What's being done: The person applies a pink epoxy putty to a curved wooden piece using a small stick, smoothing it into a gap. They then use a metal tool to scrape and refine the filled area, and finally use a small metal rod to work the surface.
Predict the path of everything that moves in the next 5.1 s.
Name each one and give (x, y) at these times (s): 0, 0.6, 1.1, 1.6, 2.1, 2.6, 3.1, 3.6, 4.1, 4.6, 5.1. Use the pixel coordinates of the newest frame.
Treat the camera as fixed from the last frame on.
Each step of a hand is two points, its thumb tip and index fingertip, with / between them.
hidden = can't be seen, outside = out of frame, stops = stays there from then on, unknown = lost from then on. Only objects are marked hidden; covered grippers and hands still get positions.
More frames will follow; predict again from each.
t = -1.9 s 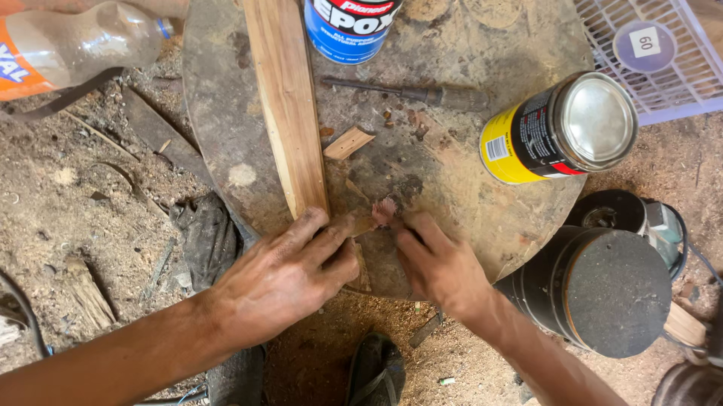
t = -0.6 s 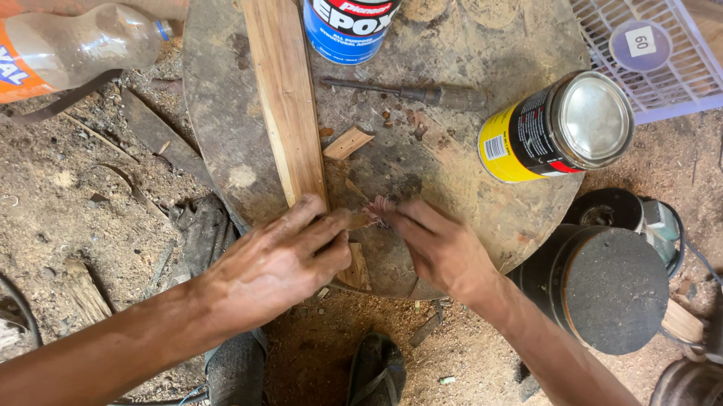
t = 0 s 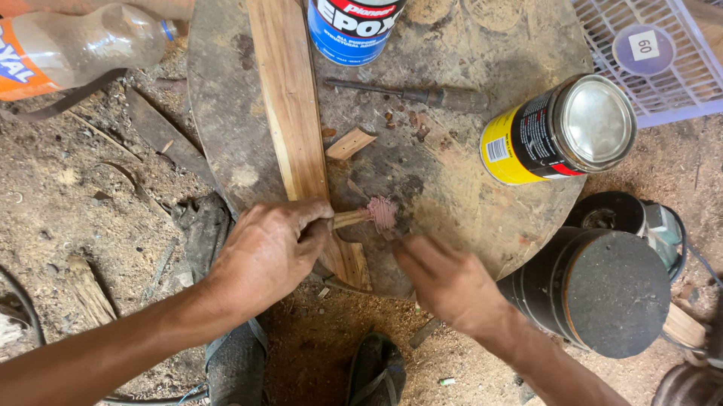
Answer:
flat wooden mixing stick: (346, 219) (358, 224) (359, 224) (362, 230) (362, 231) (351, 232) (335, 221) (332, 214) (338, 211) stops
thin metal applicator tool: (391, 237) (400, 240) (394, 231) (397, 224) (402, 228) (406, 232) (400, 205) (385, 208) (383, 208) (396, 225) (399, 227)
left hand: (319, 227)/(332, 213) (329, 238)/(348, 234) (315, 249)/(343, 248) (329, 274)/(337, 267) (337, 267)/(343, 261) (338, 239)/(343, 249) (325, 237)/(326, 245) (333, 223)/(332, 233) (332, 222)/(336, 223) (329, 227)/(329, 232) (329, 222)/(332, 228)
right hand: (423, 248)/(399, 249) (391, 232)/(389, 225) (391, 227)/(393, 216) (396, 228)/(392, 220) (396, 233)/(390, 222) (399, 230)/(401, 229) (409, 208)/(400, 204) (422, 209)/(389, 207) (393, 218)/(388, 216) (421, 229)/(399, 223) (410, 231)/(399, 223)

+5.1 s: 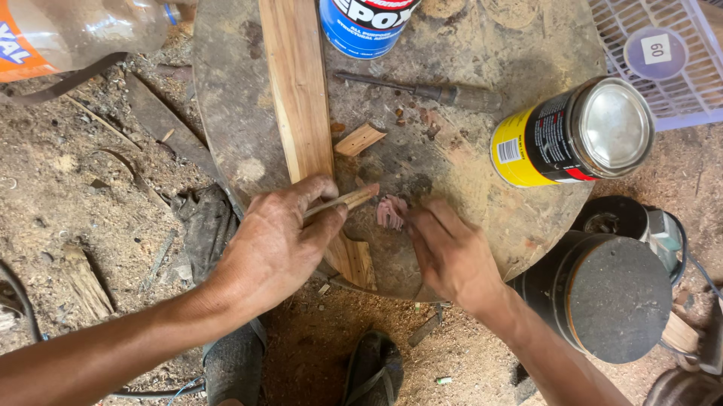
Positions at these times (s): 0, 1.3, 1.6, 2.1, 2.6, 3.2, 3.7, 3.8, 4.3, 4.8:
flat wooden mixing stick: (343, 202) (344, 196) (345, 200) (347, 200) (348, 202) (367, 223) (370, 222) (368, 217) (369, 223) (372, 225)
thin metal applicator tool: (406, 220) hidden hidden (415, 215) (387, 206) (394, 199) (401, 194) (405, 201) (404, 225) (414, 221)
left hand: (335, 213)/(338, 220) (332, 207)/(342, 186) (336, 212)/(336, 182) (335, 213)/(340, 182) (335, 214)/(342, 183) (328, 255)/(342, 257) (349, 230)/(370, 222) (343, 225)/(364, 208) (318, 246)/(354, 245) (319, 258)/(355, 252)
right hand: (417, 225)/(406, 217) (405, 220)/(394, 213) (429, 227)/(408, 231) (423, 216)/(418, 217) (398, 214)/(388, 203) (417, 221)/(405, 221) (419, 201)/(411, 196) (418, 201)/(405, 199) (405, 226)/(404, 225) (408, 218)/(402, 214)

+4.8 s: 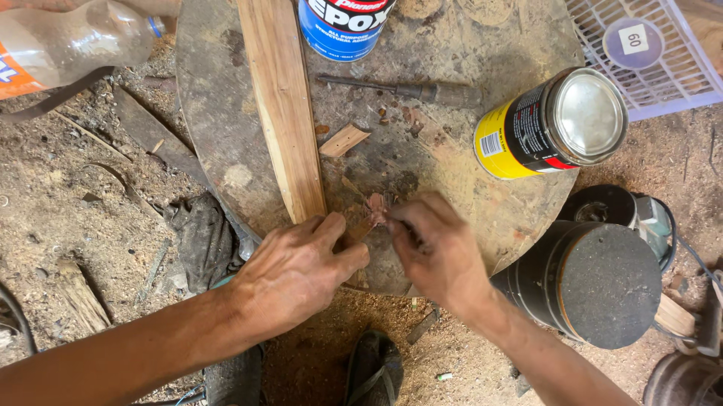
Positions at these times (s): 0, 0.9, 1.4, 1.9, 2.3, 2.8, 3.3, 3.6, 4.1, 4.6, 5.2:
small curved wooden piece: (343, 141) (343, 141) (343, 141) (349, 137) (370, 137) (409, 202) (416, 218) (422, 216) (420, 211) (434, 229) (427, 222)
flat wooden mixing stick: (358, 231) (341, 223) (322, 190) (302, 201) stops
thin metal applicator tool: (402, 226) (406, 205) (386, 210) (414, 210) (440, 191) (438, 190) (436, 188) (427, 200) (424, 215) (444, 192) (431, 208)
lump of pink epoxy putty: (376, 208) (381, 208) (374, 215) (392, 207) (431, 182) (425, 183) (423, 180) (414, 187) (412, 201) (426, 197) (417, 200)
left hand: (309, 266)/(345, 259) (328, 238)/(335, 230) (306, 207)/(320, 186) (298, 173)/(349, 134) (339, 160)/(368, 129) (384, 200)/(403, 172) (393, 206)/(416, 179) (395, 209)/(415, 178) (393, 204)/(409, 175) (401, 215)/(426, 192) (398, 212)/(422, 188)
right hand: (396, 223)/(390, 219) (409, 211)/(405, 206) (397, 210)/(383, 206) (414, 220)/(409, 214) (447, 205)/(444, 189) (441, 213)/(441, 193) (439, 209)/(443, 193) (430, 212)/(445, 199) (436, 231)/(445, 220) (451, 209)/(463, 195) (441, 226)/(447, 213)

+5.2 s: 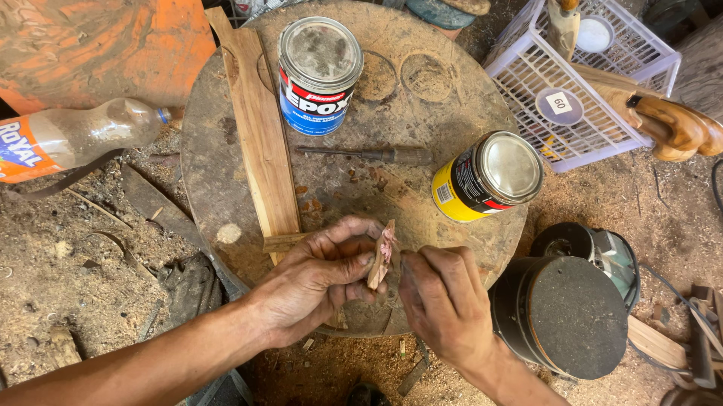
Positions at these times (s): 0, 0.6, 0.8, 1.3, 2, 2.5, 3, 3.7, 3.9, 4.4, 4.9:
small curved wooden piece: (381, 255) (375, 251) (371, 250) (377, 258) (380, 259) (378, 258) (376, 255) (380, 263) (377, 256) (387, 270) (375, 263)
thin metal applicator tool: (400, 253) (396, 255) (392, 263) (419, 235) (425, 249) (402, 252) (401, 273) (403, 273) (391, 293) (415, 250) (428, 251)
lump of pink epoxy putty: (386, 246) (382, 247) (378, 249) (383, 255) (387, 252) (386, 254) (383, 258) (386, 264) (382, 252) (394, 257) (384, 254)
left hand: (370, 256)/(390, 236) (364, 254)/(381, 230) (360, 253)/(375, 230) (366, 261)/(384, 236) (367, 262)/(386, 238) (371, 260)/(388, 239) (361, 258)/(379, 233) (369, 263)/(387, 246) (364, 257)/(381, 234) (371, 270)/(390, 245) (363, 263)/(380, 238)
right hand: (412, 269)/(410, 254) (405, 272)/(405, 253) (406, 285)/(403, 264) (427, 250)/(433, 240) (430, 258)/(432, 251) (412, 270)/(411, 253) (408, 286)/(411, 274) (406, 283)/(410, 274) (398, 305)/(401, 294) (417, 257)/(426, 252) (429, 261)/(436, 255)

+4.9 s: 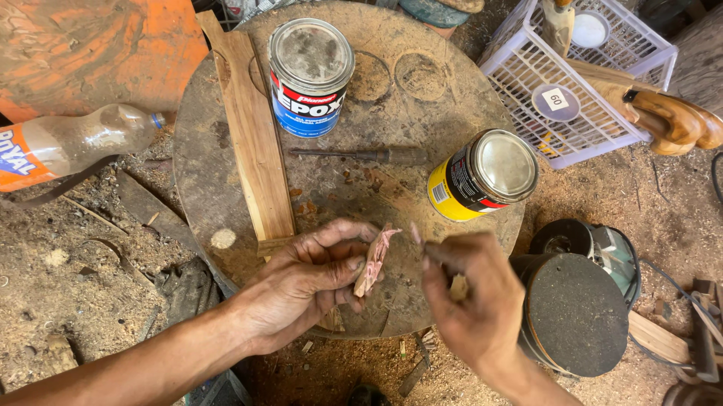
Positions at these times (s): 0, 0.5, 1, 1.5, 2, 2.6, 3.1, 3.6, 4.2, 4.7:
small curved wooden piece: (372, 262) (374, 260) (358, 244) (354, 256) (358, 248) (362, 247) (364, 247) (368, 245) (373, 249) (366, 245)
thin metal applicator tool: (425, 248) (396, 258) (412, 246) (407, 250) (406, 250) (394, 259) (392, 269) (410, 261) (391, 263) (411, 264)
lump of pink epoxy putty: (380, 253) (381, 253) (364, 247) (360, 265) (364, 251) (371, 248) (370, 252) (373, 253) (383, 256) (377, 253)
left hand: (359, 262)/(376, 236) (363, 260)/(382, 238) (344, 250)/(361, 224) (343, 258)/(357, 238) (345, 249)/(361, 233) (350, 252)/(364, 228) (350, 250)/(365, 223) (350, 251)/(365, 222) (360, 259)/(371, 231) (354, 254)/(364, 223)
right hand: (427, 258)/(433, 252) (401, 274)/(405, 260) (418, 264)/(413, 252) (410, 265)/(407, 252) (411, 268)/(408, 256) (401, 273)/(403, 260) (404, 286)/(398, 268) (414, 273)/(413, 259) (388, 282)/(395, 268) (419, 272)/(420, 254)

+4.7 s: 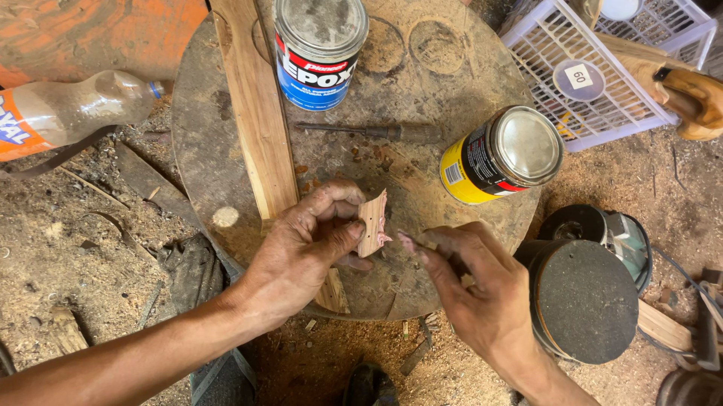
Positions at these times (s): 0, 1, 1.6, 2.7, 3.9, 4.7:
small curved wooden piece: (372, 224) (374, 229) (365, 225) (371, 238) (370, 229) (393, 247)
thin metal applicator tool: (418, 247) (430, 233) (444, 228) (416, 252) (413, 243) hidden
left hand: (358, 234)/(370, 202) (362, 238)/(374, 203) (349, 231)/(359, 206) (358, 242)/(376, 219) (358, 235)/(374, 205) (339, 239)/(354, 228)
right hand: (426, 255)/(428, 237) (431, 245)/(428, 235) (449, 239)/(442, 227) (409, 253)/(414, 267) (419, 250)/(421, 224) (408, 266)/(409, 246)

